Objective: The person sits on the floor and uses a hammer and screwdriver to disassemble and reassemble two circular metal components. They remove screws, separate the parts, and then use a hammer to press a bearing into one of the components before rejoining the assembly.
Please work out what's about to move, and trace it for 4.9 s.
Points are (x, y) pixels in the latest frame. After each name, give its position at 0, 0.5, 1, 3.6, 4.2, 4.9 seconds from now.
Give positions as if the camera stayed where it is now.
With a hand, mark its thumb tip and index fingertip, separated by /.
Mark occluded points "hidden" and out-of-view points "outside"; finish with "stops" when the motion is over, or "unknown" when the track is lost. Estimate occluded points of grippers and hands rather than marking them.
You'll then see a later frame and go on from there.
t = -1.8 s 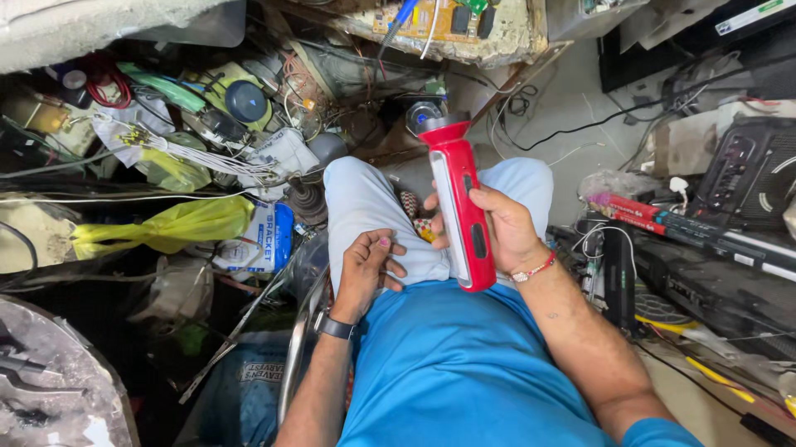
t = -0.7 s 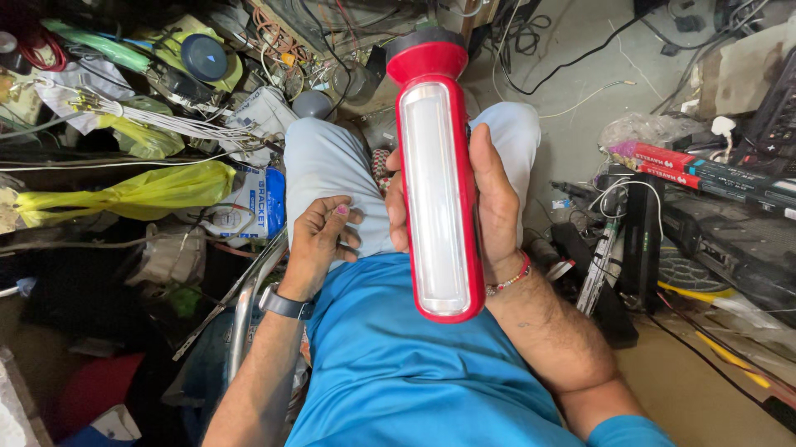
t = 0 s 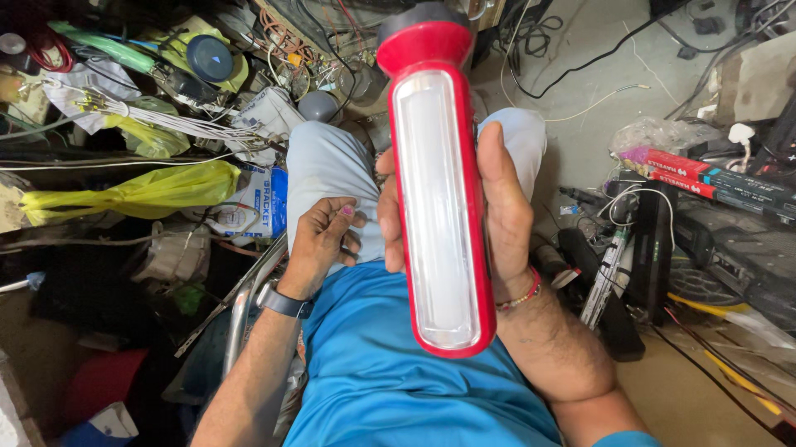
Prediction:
red flashlight: (435, 184) (366, 223) (322, 249) (456, 187) (488, 155) (479, 159)
left hand: (349, 208)/(359, 206) (341, 209)/(352, 209) (321, 199)/(332, 192) outside outside outside
right hand: (505, 127)/(384, 173) (415, 143)/(310, 212) (349, 169)/(272, 244) (522, 129)/(420, 156) (558, 81)/(445, 124) (520, 94)/(443, 121)

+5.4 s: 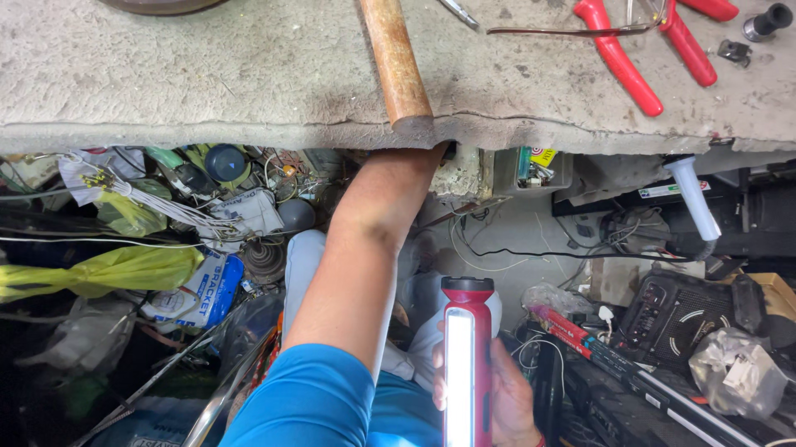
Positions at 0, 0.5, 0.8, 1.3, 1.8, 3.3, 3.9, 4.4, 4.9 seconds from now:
red flashlight: (466, 366) (459, 346) (457, 286) hidden hidden hidden hidden hidden hidden
steel rod: hidden hidden hidden (283, 332) outside hidden hidden hidden hidden
eyeglasses: (597, 27) (597, 27) (597, 27) (597, 27) (597, 27) (706, 83) hidden hidden hidden
left hand: (450, 94)/(456, 78) (438, 104)/(449, 87) (362, 196)/(366, 165) (266, 375)/(287, 355) outside unknown
right hand: (504, 341)/(445, 327) (489, 314)/(440, 306) (473, 275)/(442, 256) (431, 51)/(451, 13) (437, 136)/(445, 121) unknown

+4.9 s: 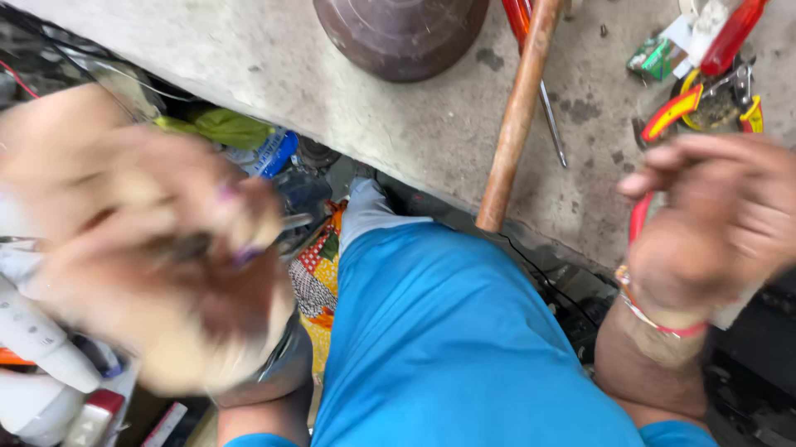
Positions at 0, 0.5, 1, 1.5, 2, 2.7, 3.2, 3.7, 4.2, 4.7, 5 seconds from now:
steel rod: (236, 238) outside outside outside outside outside outside outside outside outside outside
wooden-handled hammer: (525, 87) (481, 3) outside outside hidden hidden hidden hidden outside hidden hidden
left hand: (130, 239)/(237, 229) outside outside outside outside outside outside outside outside outside outside

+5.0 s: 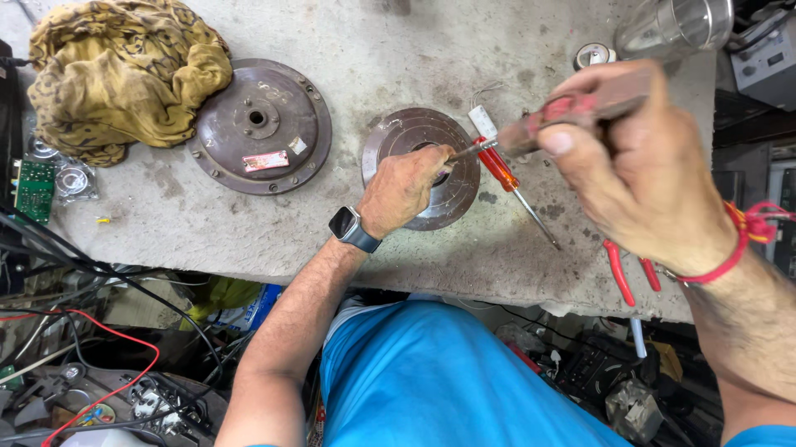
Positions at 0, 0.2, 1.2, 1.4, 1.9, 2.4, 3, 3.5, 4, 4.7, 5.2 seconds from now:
steel rod: (458, 155) (463, 156) (456, 137) (432, 131) (345, 135) (334, 151) (345, 141) (347, 146) (352, 141) (353, 105) (384, 74)
wooden-handled hammer: (591, 118) (687, 99) (578, 270) (574, 269) (503, 252) (509, 203) (496, 205) (490, 205) (531, 210) (581, 241) (597, 245)
left hand: (429, 171)/(450, 151) (434, 171)/(450, 150) (436, 161)/(443, 149) (423, 151)/(440, 138) (369, 157)/(372, 144) (339, 173)/(340, 163) (345, 167)/(347, 159) (346, 170)/(348, 162) (353, 170)/(350, 163) (346, 137)/(343, 113) (366, 106)/(371, 84)
right hand: (557, 129)/(572, 95) (623, 146)/(642, 111) (565, 190)/(537, 199) (554, 225)/(523, 209) (497, 255)/(497, 224) (523, 228)/(537, 178) (508, 217)/(517, 172) (497, 219)/(497, 174) (515, 213)/(538, 168) (567, 239)/(585, 217) (573, 241)/(599, 214)

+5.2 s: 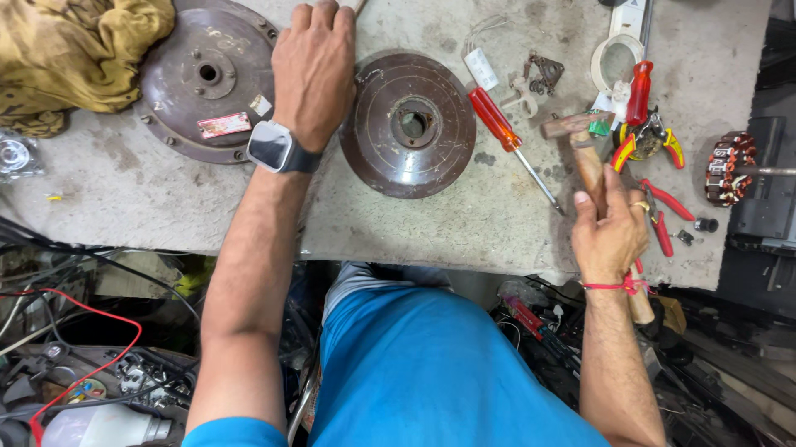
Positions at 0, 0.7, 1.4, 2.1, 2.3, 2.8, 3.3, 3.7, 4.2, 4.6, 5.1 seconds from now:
steel rod: (358, 6) (359, 41) stops
wooden-handled hammer: (603, 205) (585, 199) stops
smooth brown round fan cover: (408, 124) (433, 113) (361, 60) (452, 134) (448, 129) (452, 118) (442, 134) stops
flanged fan cover with screws and stickers: (211, 82) (211, 82) (211, 82) (211, 82) (211, 82) (211, 82) (235, 75) (262, 133) (314, 168) stops
small dark ball bearing: hidden hidden (438, 117) outside stops
long red-handled screwdriver: (515, 148) (515, 148) (515, 148) (515, 148) (515, 148) (515, 148) (515, 148) (515, 148) (548, 114) (535, 106) (586, 114)
left hand: (339, 48)/(343, 21) (440, 163)/(413, 65) (392, 97)/(307, 26) (484, 194)/(419, 144) (488, 200)/(458, 147) (468, 162)/(451, 123) (267, 112)/(200, 52) (325, 166)/(265, 138) (347, 203)/(306, 187) (313, 237)/(282, 225) (266, 196)/(257, 180)
right hand: (578, 200)/(610, 169) (524, 186)/(536, 161) (442, 125)/(446, 103) (482, 117)/(474, 85) (504, 72)/(510, 45) (555, 106)/(554, 89) (596, 163)/(603, 150) (624, 140)/(630, 132) (533, 88)/(556, 70) (512, 82)/(543, 54) (598, 126)/(594, 108)

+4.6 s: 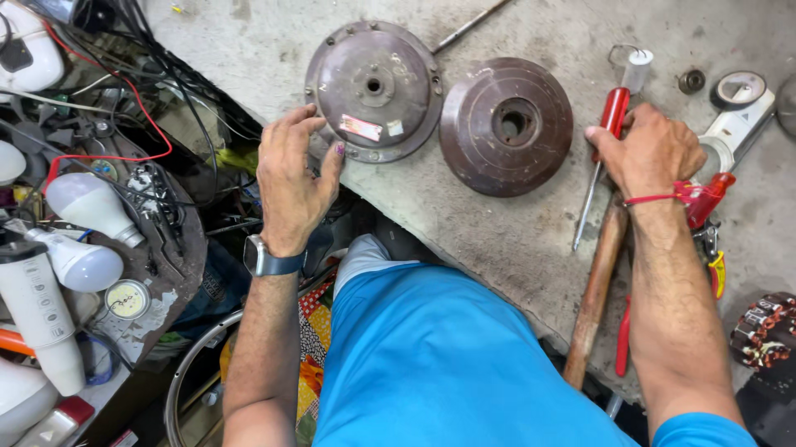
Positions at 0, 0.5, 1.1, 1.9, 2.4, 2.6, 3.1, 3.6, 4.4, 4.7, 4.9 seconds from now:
flanged fan cover with screws and stickers: (373, 91) (373, 91) (369, 93) (354, 79) (344, 76) (344, 74) (344, 72) (300, 52) stops
long red-handled screwdriver: (599, 159) (666, 139) outside outside outside (439, 1) outside outside outside outside outside
left hand: (338, 149)/(319, 119) (320, 80)/(321, 63) (396, 57)/(410, 40) (378, 68)/(391, 42) (391, 57)/(388, 36) (393, 54)/(380, 42) (404, 47)/(380, 43) (382, 9)/outside (418, 15)/outside (409, 20)/outside (403, 41)/outside
right hand: (591, 136)/(634, 126) (643, 172)/(650, 158) outside outside (352, 27)/outside (389, 43)/(416, 17) outside outside outside outside outside

